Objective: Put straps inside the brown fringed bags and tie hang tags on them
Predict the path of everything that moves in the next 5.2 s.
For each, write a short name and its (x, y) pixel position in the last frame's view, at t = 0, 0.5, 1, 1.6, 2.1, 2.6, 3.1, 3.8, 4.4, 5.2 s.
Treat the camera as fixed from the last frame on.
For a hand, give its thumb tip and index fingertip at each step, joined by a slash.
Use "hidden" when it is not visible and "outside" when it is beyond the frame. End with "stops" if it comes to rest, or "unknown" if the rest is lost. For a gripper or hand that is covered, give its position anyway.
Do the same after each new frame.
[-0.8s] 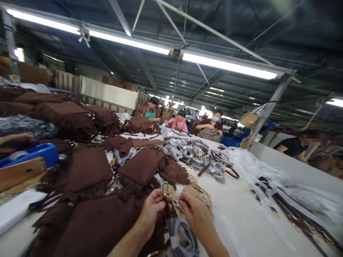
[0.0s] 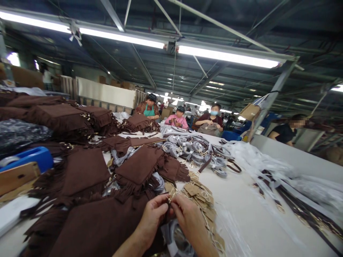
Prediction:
coiled strap in plastic wrap: (178, 239) (176, 248) outside outside outside outside outside outside outside hidden
brown fringed bag: (96, 227) (96, 227) outside outside outside outside outside (97, 256) outside (95, 245)
left hand: (173, 206)/(174, 198) (163, 194)/(166, 203) outside/(165, 220) (126, 230)/(121, 243) (125, 229)/(119, 240) outside (72, 251)/(81, 247) (68, 255)/(89, 230) outside/(83, 254) (76, 250)/(80, 249)
right hand: (174, 203)/(172, 209) (175, 205)/(172, 206) (185, 210)/(184, 213) (184, 248)/(184, 251) outside (136, 251)/outside outside outside (84, 250)/outside (82, 254)/(92, 255)

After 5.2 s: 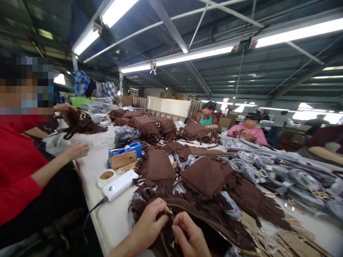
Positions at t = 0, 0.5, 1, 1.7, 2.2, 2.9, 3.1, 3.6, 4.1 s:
brown fringed bag: (185, 225) (183, 224) (182, 223) (184, 232) (183, 233) (184, 234) (183, 232) stops

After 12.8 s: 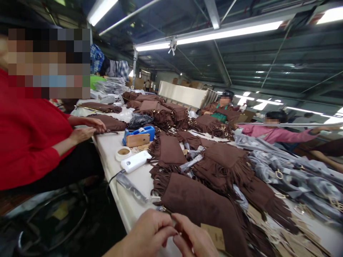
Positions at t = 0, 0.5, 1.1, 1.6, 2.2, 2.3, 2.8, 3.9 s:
brown fringed bag: (198, 213) (202, 209) (205, 205) (205, 205) (205, 205) (205, 205) (205, 205) (211, 213)
brown paper hang tag with string: (213, 236) hidden hidden hidden (173, 238) (174, 235) (176, 236) (176, 239)
left hand: (174, 231)/(168, 247) (151, 198)/(155, 202) (157, 203)/(169, 193) (167, 195)/(166, 205) (160, 194)/(160, 197) (157, 200)/(158, 198) (155, 201)/(157, 205) (162, 201)/(155, 197)

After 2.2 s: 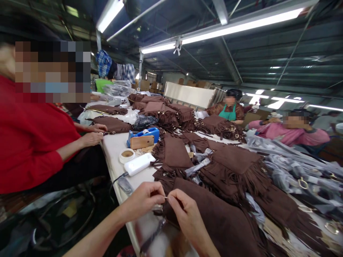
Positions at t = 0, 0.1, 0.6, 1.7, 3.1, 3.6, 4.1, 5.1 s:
brown fringed bag: (209, 218) (209, 218) (209, 218) (220, 226) (209, 218) stops
brown paper hang tag with string: (176, 251) (177, 247) (179, 248) (180, 252) (179, 251) (181, 246) (183, 242) (176, 239)
left hand: (163, 201)/(162, 203) (160, 206)/(161, 204) (158, 207)/(160, 212) (165, 208)/(157, 203) (155, 227)/(157, 223) (159, 219)/(159, 212) (163, 196)/(166, 196) (164, 205)/(163, 215)
right hand: (171, 196)/(170, 207) (168, 198)/(168, 209) (171, 203)/(169, 213) (170, 205)/(167, 214) (162, 217)/(158, 217) (163, 220)/(163, 225) (169, 206)/(165, 207) (169, 201)/(170, 205)

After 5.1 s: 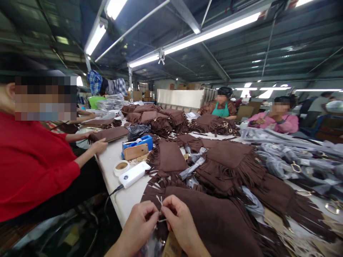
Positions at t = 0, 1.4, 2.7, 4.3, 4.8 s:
brown fringed bag: (206, 221) (206, 221) (176, 199) hidden hidden
brown paper hang tag with string: (171, 247) (159, 210) (139, 190) hidden hidden
brown fringed bag: (230, 158) (230, 158) (230, 158) (217, 168) hidden
left hand: (158, 213)/(157, 224) (146, 199)/(151, 199) (132, 179)/(138, 175) unknown

